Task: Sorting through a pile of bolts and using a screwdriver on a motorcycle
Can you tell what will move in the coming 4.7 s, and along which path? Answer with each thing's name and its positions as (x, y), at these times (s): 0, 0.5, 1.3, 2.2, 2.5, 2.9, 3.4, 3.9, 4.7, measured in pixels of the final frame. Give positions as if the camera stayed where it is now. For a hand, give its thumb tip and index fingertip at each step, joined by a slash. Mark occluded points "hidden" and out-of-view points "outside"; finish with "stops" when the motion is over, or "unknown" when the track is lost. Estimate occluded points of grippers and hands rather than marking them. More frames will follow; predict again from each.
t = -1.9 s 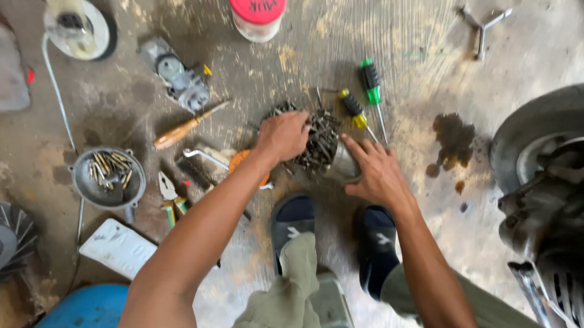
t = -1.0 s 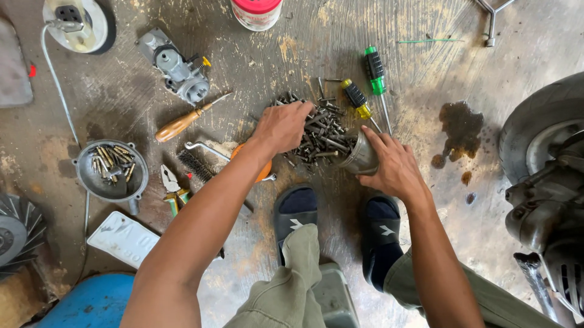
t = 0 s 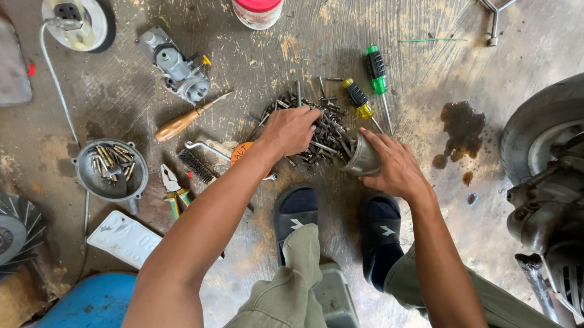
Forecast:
clear plastic jar: (362, 154) (356, 151) (362, 149) (363, 142) (363, 140) (341, 137) (327, 141) (329, 151) (323, 151)
pile of dark bolts: (316, 133) (319, 131) (302, 120) (296, 129) (297, 128) (292, 143) hidden hidden hidden
left hand: (311, 125)/(317, 113) (315, 118)/(323, 110) (339, 137)/(337, 128) (320, 109)/(318, 105) (319, 110)/(320, 106) (311, 92)/(316, 103) (286, 72)/(284, 105) (294, 69)/(283, 103) (288, 64)/(278, 101)
right hand: (364, 182)/(363, 130) (362, 180)/(358, 127) (371, 178)/(369, 126) (375, 168)/(373, 114) (367, 164)/(374, 110) (320, 170)/(378, 116) (295, 177)/(383, 116) (296, 186)/(386, 123) (300, 189)/(384, 124)

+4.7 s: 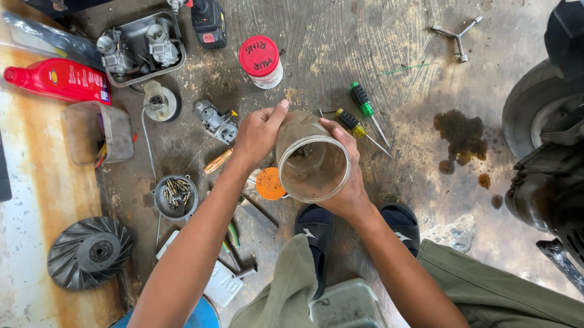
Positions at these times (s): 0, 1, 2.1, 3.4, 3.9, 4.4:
clear plastic jar: (311, 158) (309, 159) (300, 162) (304, 161) (325, 155) (320, 159)
left hand: (285, 104)/(285, 131) (283, 101)/(279, 132) (279, 99)/(280, 125) (282, 102)/(286, 125) (283, 100)/(290, 119) (285, 105)/(288, 125)
right hand: (290, 181)/(335, 127) (285, 187)/(329, 131) (277, 187)/(325, 129) (279, 184)/(327, 130) (290, 179)/(350, 148) (288, 176)/(350, 142)

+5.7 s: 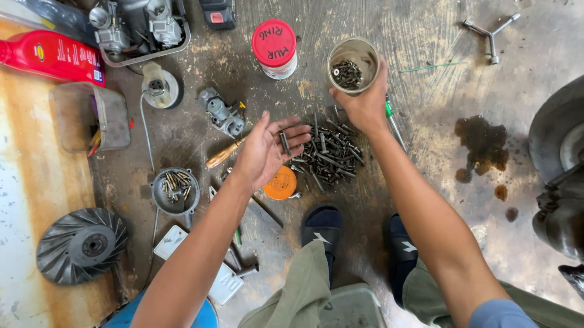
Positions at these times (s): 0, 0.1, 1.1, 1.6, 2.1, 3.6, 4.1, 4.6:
clear plastic jar: (353, 67) (346, 64) (328, 67) stops
small bunch of socket bolts: (285, 142) (285, 141) (322, 110) (324, 94) (310, 106) (338, 160) (338, 157) (337, 153)
left hand: (265, 113)/(299, 120) (266, 114)/(299, 118) (318, 107)/(333, 90) (326, 94)/(340, 74) (307, 104)/(313, 93) (337, 154)/(336, 145) (337, 154)/(336, 143) (332, 153)/(337, 143)
right hand: (331, 91)/(373, 53) (329, 89)/(368, 52) (326, 130)/(330, 114) (341, 110)/(344, 99) (349, 121)/(348, 117) (344, 157)/(345, 154) (346, 155)/(347, 151) (340, 153)/(340, 150)

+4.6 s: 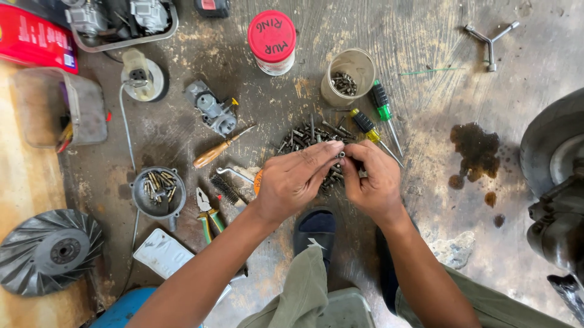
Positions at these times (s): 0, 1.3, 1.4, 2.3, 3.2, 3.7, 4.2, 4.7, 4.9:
small bunch of socket bolts: (339, 156) (335, 153) (337, 156) (394, 127) (386, 128) (372, 131) (381, 131) (389, 130) (375, 132)
left hand: (336, 156)/(342, 147) (335, 154)/(335, 145) (340, 155)/(340, 146) (282, 116)/(282, 110) (296, 145)/(294, 143) (298, 149)/(300, 144) (302, 151)/(301, 143) (303, 149)/(302, 141) (319, 137)/(321, 132)
right hand: (342, 155)/(342, 151) (333, 160)/(336, 156) (333, 161)/(336, 156) (387, 132)/(389, 130) (382, 134)/(384, 134) (368, 138)/(370, 134) (382, 136)/(384, 134) (385, 135)/(387, 133) (371, 141)/(372, 139)

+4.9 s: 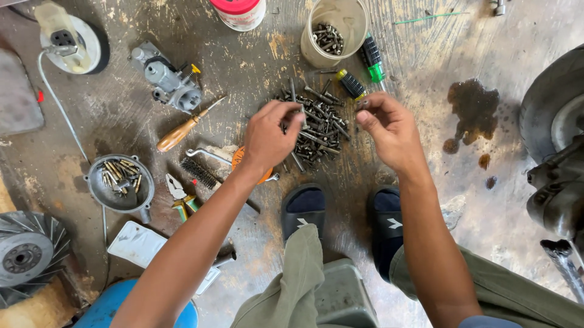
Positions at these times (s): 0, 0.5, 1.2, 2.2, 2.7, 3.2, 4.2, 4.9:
pile of dark bolts: (313, 126) (313, 126) (305, 119) (309, 112) (312, 107) (310, 107) (308, 111) (307, 112)
small bunch of socket bolts: (363, 104) (323, 100) (281, 84) (277, 86) (278, 95) (285, 112) (290, 116) (256, 95)
left hand: (299, 114)/(301, 107) (326, 107)/(326, 97) (284, 89)/(284, 86) (280, 91)/(280, 86) (279, 102)/(279, 98) (287, 118)/(287, 113) (295, 122)/(295, 115) (258, 98)/(256, 89)
right hand: (359, 115)/(360, 112) (327, 118)/(328, 115) (318, 123)/(320, 101) (323, 139)/(324, 104) (317, 152)/(320, 142) (320, 149)/(323, 144) (336, 118)/(332, 108) (373, 98)/(373, 84)

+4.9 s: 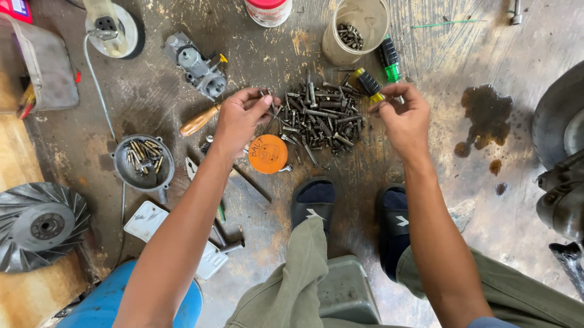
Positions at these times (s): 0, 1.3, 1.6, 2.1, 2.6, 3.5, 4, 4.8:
small bunch of socket bolts: (267, 97) (324, 131) (326, 130) (330, 137) (291, 76) (262, 83) (264, 88) (262, 99)
single steel bolt: (378, 103) (331, 134) (333, 131) (338, 137) (350, 113) hidden hidden hidden
left hand: (270, 99)/(268, 91) (322, 138)/(323, 123) (327, 136)/(327, 120) (333, 137)/(330, 118) (290, 82)/(290, 63) (266, 86)/(264, 73) (269, 94)/(267, 82) (265, 105)/(265, 92)
right hand: (381, 104)/(383, 90) (334, 136)/(334, 123) (337, 141)/(339, 125) (339, 140)/(341, 135) (355, 114)/(353, 104) (352, 108)/(353, 105) (322, 113)/(317, 115) (310, 114)/(316, 112)

